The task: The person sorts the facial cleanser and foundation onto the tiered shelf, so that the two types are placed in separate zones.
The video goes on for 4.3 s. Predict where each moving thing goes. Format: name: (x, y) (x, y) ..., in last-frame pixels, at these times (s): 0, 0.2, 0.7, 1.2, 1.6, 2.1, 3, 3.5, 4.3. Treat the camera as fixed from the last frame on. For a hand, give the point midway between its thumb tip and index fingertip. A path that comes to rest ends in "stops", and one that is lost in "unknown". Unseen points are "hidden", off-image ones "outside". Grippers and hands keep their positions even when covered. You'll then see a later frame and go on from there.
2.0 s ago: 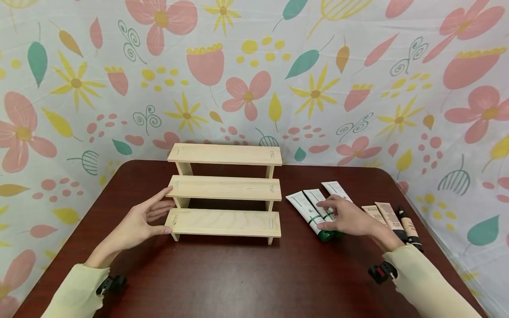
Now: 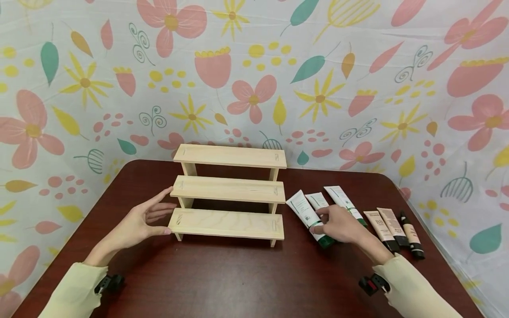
white cleanser tube with green cap: (309, 217) (311, 211) (323, 194) (321, 180) (301, 165) (258, 139) (203, 122) (198, 126) (200, 125)
right hand: (320, 222) (324, 217) (337, 203) (331, 187) (308, 173) (263, 148) (210, 131) stops

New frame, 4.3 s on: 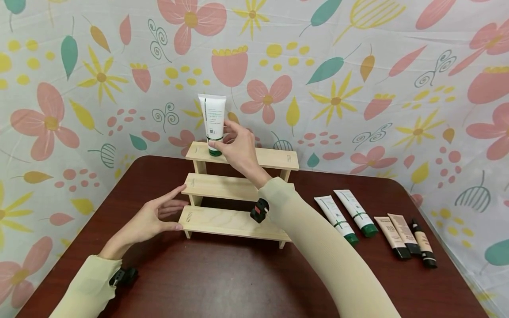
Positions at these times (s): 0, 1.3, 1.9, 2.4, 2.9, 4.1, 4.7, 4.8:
white cleanser tube with green cap: (336, 219) (336, 219) (336, 219) (336, 219) (349, 222) (345, 236) (341, 235) (341, 234)
right hand: (222, 131) (275, 165) (349, 203) (358, 219) (353, 218) (347, 232) (341, 235) (340, 235)

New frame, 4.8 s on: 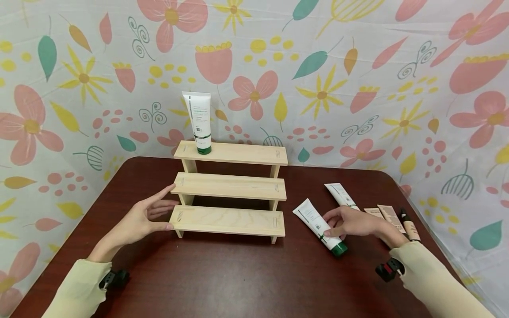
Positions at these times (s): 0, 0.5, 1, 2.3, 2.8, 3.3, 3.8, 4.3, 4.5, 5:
white cleanser tube with green cap: (320, 226) (316, 226) (319, 218) (262, 140) (241, 120) (233, 121) stops
right hand: (330, 228) (330, 228) (334, 221) (272, 148) (251, 128) (243, 127) (242, 127) stops

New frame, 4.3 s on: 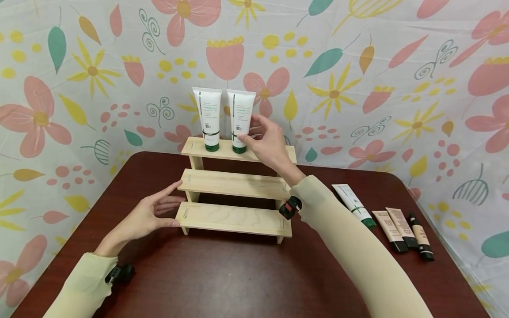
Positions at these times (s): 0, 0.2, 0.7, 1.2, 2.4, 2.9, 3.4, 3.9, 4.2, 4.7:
white cleanser tube with green cap: (354, 205) (354, 205) (354, 205) (354, 205) (354, 205) (354, 205) (354, 205) (363, 209) (362, 209) (353, 217)
right hand: (250, 127) (249, 127) (249, 127) (249, 127) (354, 173) (372, 196) (372, 203) (369, 205) (367, 205) (359, 213)

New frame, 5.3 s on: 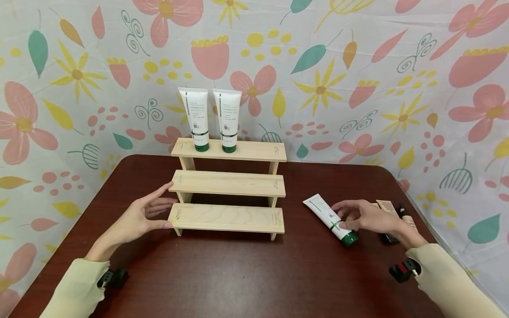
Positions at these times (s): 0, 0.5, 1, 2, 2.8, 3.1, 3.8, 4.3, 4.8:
white cleanser tube with green cap: (329, 219) (326, 220) (326, 221) (321, 223) (327, 188) (319, 166) (286, 132) (266, 120) (261, 119)
right hand: (345, 217) (341, 217) (337, 222) (335, 224) (338, 194) (330, 174) (294, 140) (274, 129) (269, 128)

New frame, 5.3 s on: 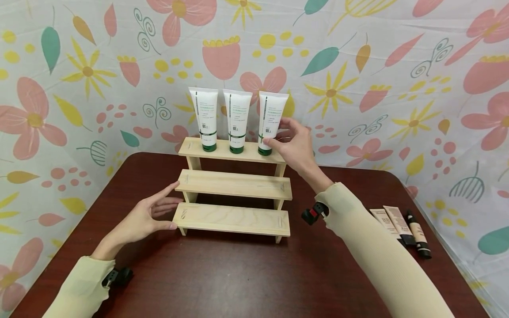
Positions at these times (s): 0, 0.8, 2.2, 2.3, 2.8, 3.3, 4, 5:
beige foundation tube with black cap: (386, 224) (386, 224) (386, 224) (386, 224) (386, 224) (386, 224) (397, 232) (381, 234)
right hand: (277, 130) (276, 130) (295, 138) (302, 144) (349, 180) (388, 207) (400, 226) (383, 228)

